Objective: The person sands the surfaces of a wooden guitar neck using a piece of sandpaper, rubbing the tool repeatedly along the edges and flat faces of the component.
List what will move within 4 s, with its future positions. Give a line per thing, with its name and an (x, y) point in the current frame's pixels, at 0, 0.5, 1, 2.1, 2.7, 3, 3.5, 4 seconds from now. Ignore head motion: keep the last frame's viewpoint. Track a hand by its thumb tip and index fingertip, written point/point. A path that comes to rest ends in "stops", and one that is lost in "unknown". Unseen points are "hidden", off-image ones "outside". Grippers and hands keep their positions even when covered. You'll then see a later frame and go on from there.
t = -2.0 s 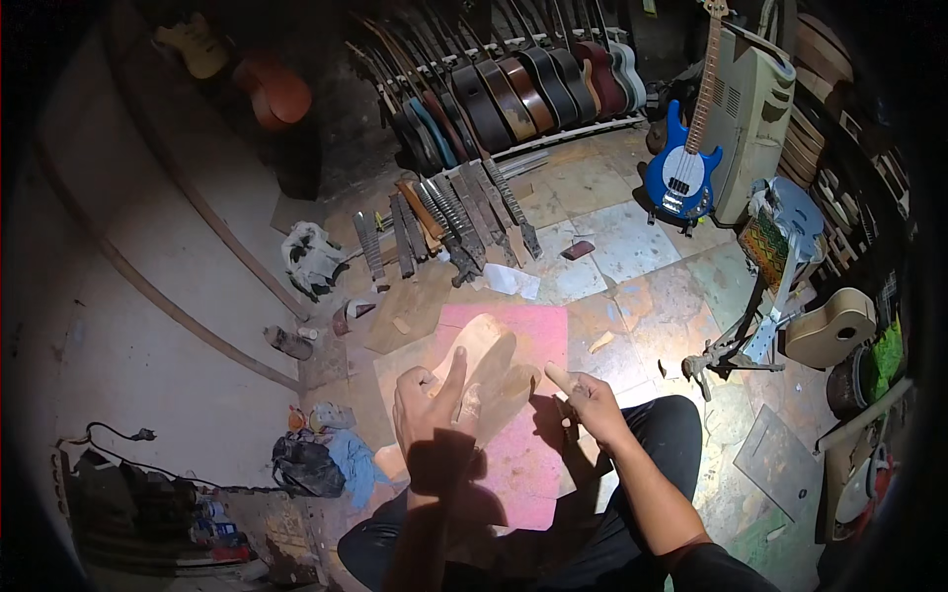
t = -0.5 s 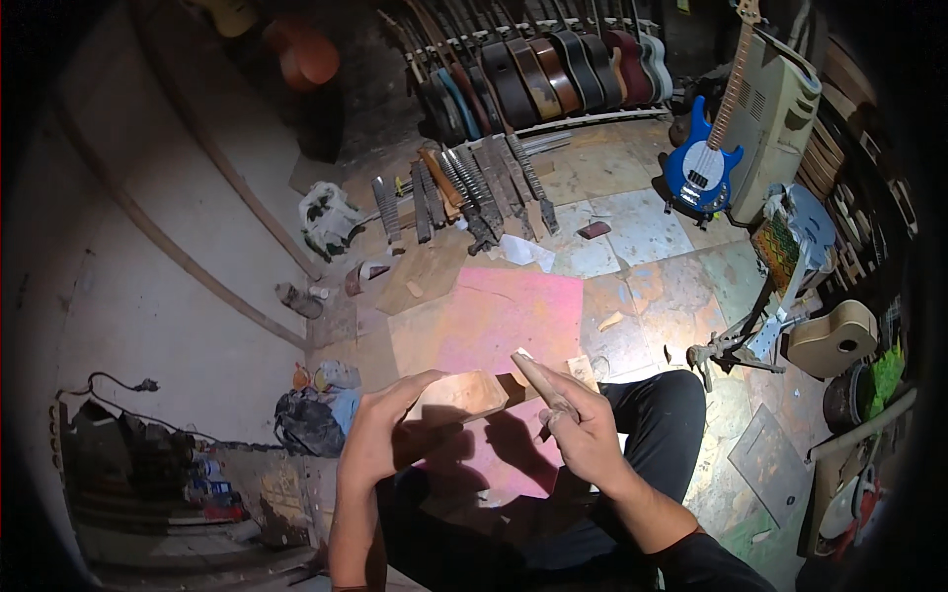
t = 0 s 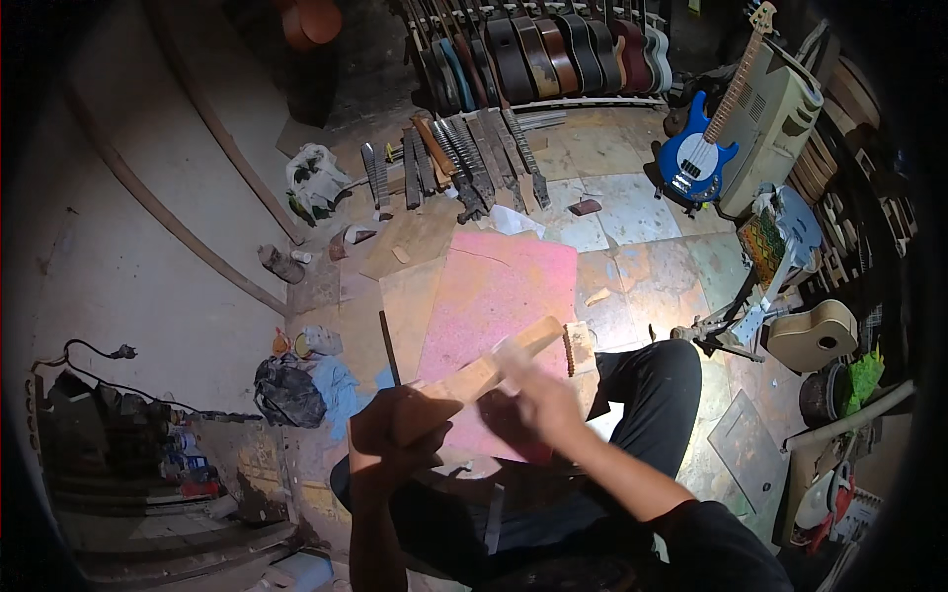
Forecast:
carved wooden guitar part: (462, 385) (462, 384) (482, 377) (487, 394) (487, 402) (484, 407) (489, 397) (487, 369)
folded sandpaper piece: (512, 360) (501, 365) (554, 316) (524, 372) (523, 381) (528, 383) (557, 339) (528, 321)
left hand: (457, 432)/(418, 397) (444, 427)/(413, 398) (466, 423)/(440, 388) (482, 450)/(460, 402) (503, 472)/(474, 430) (507, 480)/(477, 440) (507, 462)/(471, 419) (478, 419)/(437, 392)
right hand: (523, 393)/(503, 354) (511, 397)/(490, 364) (558, 343)/(544, 314) (540, 399)/(515, 363) (544, 406)/(511, 380) (551, 404)/(517, 379) (558, 373)/(544, 340) (522, 358)/(513, 323)

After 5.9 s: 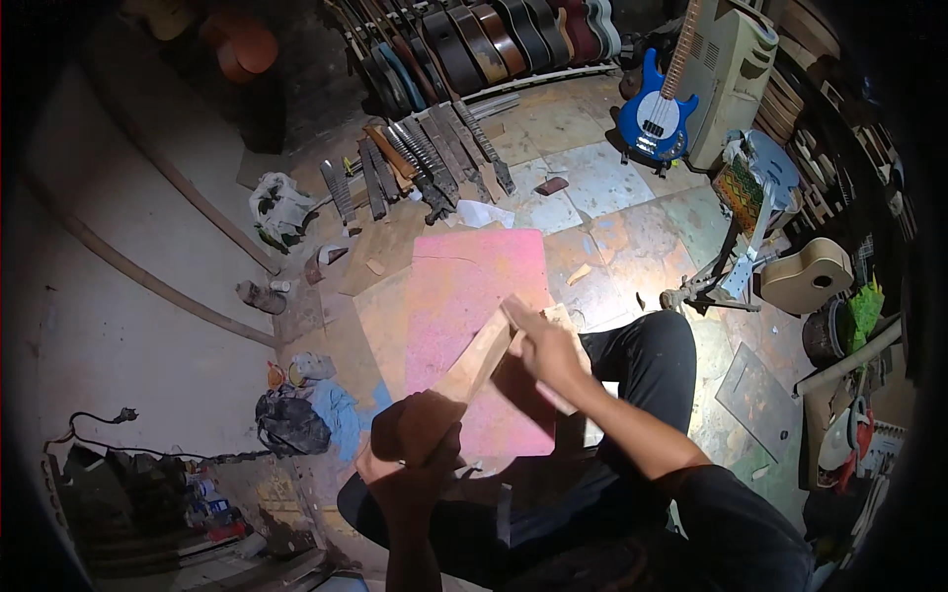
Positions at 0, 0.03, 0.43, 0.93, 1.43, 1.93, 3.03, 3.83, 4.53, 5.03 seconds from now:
carved wooden guitar part: (458, 385) (455, 384) (455, 391) (460, 389) (463, 399) (463, 399) (468, 413) (466, 423) (456, 428) (456, 425)
folded sandpaper piece: (515, 312) (507, 323) (473, 379) (541, 303) (491, 381) (495, 377) (492, 388) (487, 389) (476, 404) (488, 387)
left hand: (456, 428)/(412, 404) (457, 427)/(413, 403) (460, 434)/(416, 409) (464, 436)/(415, 412) (467, 447)/(425, 414) (466, 450)/(427, 417) (476, 463)/(439, 429) (487, 477)/(450, 443) (483, 477)/(441, 441) (476, 474)/(443, 441)
right hand: (516, 356)/(494, 330) (518, 354)/(494, 327) (493, 408)/(460, 380) (549, 315)/(531, 292) (532, 406)/(481, 372) (538, 401)/(486, 362) (516, 416)/(480, 389) (519, 418)/(475, 387) (515, 441)/(466, 405) (518, 408)/(477, 379)

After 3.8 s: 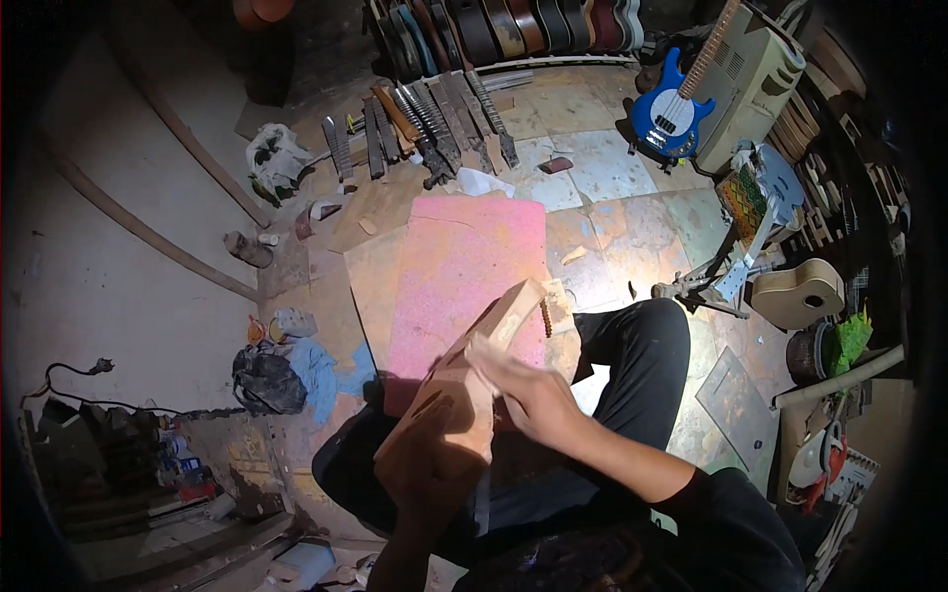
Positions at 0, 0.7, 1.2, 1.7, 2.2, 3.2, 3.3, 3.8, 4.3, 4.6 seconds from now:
carved wooden guitar part: (461, 388) (450, 392) (451, 389) (452, 386) (460, 395) (461, 372) (459, 369) (459, 367) (457, 359) (457, 349)
folded sandpaper piece: (484, 355) (472, 369) (485, 353) (479, 369) (517, 320) (504, 318) (468, 380) (500, 309) (482, 334) (475, 332)
left hand: (477, 448)/(443, 408) (473, 448)/(434, 405) (466, 444)/(436, 405) (472, 427)/(439, 393) (444, 441)/(463, 410) (490, 440)/(428, 390) (480, 440)/(420, 393) (460, 410)/(420, 382) (464, 407)/(416, 374) (456, 393)/(411, 369)
right hand: (513, 389)/(472, 352) (508, 412)/(461, 370) (513, 379)/(475, 344) (509, 392)/(469, 359) (543, 348)/(506, 320) (525, 360)/(491, 319) (496, 415)/(454, 379) (524, 344)/(490, 305) (504, 354)/(473, 323) (484, 367)/(464, 324)

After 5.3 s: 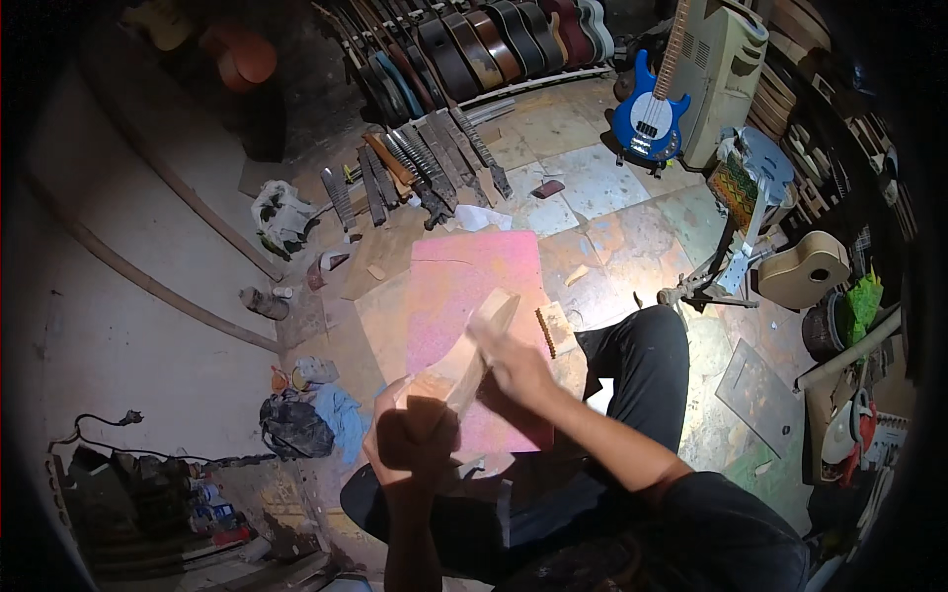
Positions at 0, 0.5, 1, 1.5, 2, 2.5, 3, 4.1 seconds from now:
carved wooden guitar part: (452, 379) (446, 374) (461, 365) (453, 372) (451, 378) (451, 385) (469, 406) (445, 419)
folded sandpaper piece: (481, 333) (473, 335) (506, 307) (529, 296) (471, 365) (517, 308) (486, 375) (468, 411)
left hand: (446, 415)/(414, 387) (431, 410)/(396, 378) (442, 418)/(408, 388) (437, 410)/(393, 385) (441, 417)/(399, 393) (439, 432)/(400, 398) (466, 453)/(432, 422) (484, 433)/(442, 413)
right hand: (496, 358)/(474, 321) (489, 358)/(461, 329) (519, 322)/(499, 296) (538, 306)/(524, 284) (510, 391)/(458, 354) (547, 332)/(510, 303) (518, 395)/(480, 372) (503, 440)/(450, 404)

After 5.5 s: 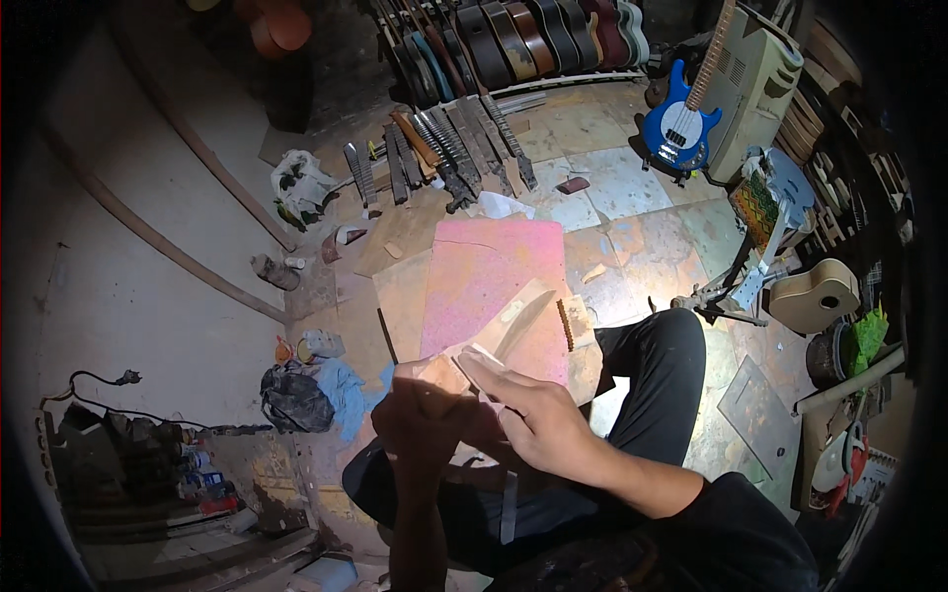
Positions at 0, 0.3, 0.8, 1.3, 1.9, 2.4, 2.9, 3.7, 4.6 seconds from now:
carved wooden guitar part: (456, 373) (451, 369) (460, 362) (465, 363) (464, 370) (471, 357) (472, 349) (493, 350) (494, 352)
folded sandpaper piece: (477, 366) (473, 358) (465, 354) (486, 349) (472, 357) (527, 300) (538, 299) (512, 315) (494, 306)
left hand: (461, 401)/(423, 391) (457, 403)/(422, 388) (464, 391)/(424, 368) (467, 392)/(430, 377) (465, 393)/(426, 374) (461, 391)/(427, 368) (462, 361)/(427, 320) (507, 353)/(474, 319) (505, 354)/(479, 324)
right hand: (508, 404)/(468, 350) (507, 398)/(469, 344) (498, 387)/(457, 341) (510, 385)/(474, 341) (500, 393)/(461, 346) (540, 325)/(516, 296) (554, 339)/(526, 285) (538, 343)/(500, 293) (531, 362)/(491, 304)

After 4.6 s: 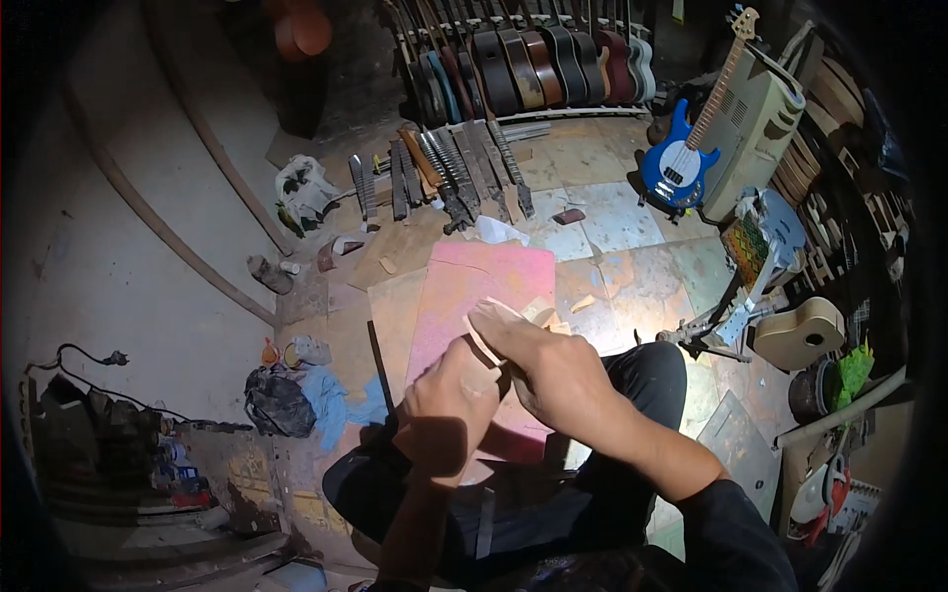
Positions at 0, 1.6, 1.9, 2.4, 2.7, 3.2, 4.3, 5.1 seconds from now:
carved wooden guitar part: (483, 370) (467, 371) (487, 352) (498, 332) (500, 328) (475, 343) (461, 368) (474, 353)
folded sandpaper piece: (487, 326) (481, 344) (500, 303) (518, 299) (525, 284) (499, 313) (474, 340) (484, 305)
left hand: (493, 372)/(470, 343) (483, 373)/(456, 346) (504, 352)/(476, 323) (509, 334)/(487, 313) (513, 337)/(487, 313) (484, 362)/(456, 337) (462, 390)/(434, 360) (486, 357)/(457, 329)
right hand: (518, 380)/(485, 324) (507, 380)/(477, 326) (533, 352)/(492, 297) (540, 341)/(522, 286) (551, 323)/(517, 272) (518, 338)/(493, 287) (501, 379)/(460, 333) (512, 356)/(474, 305)

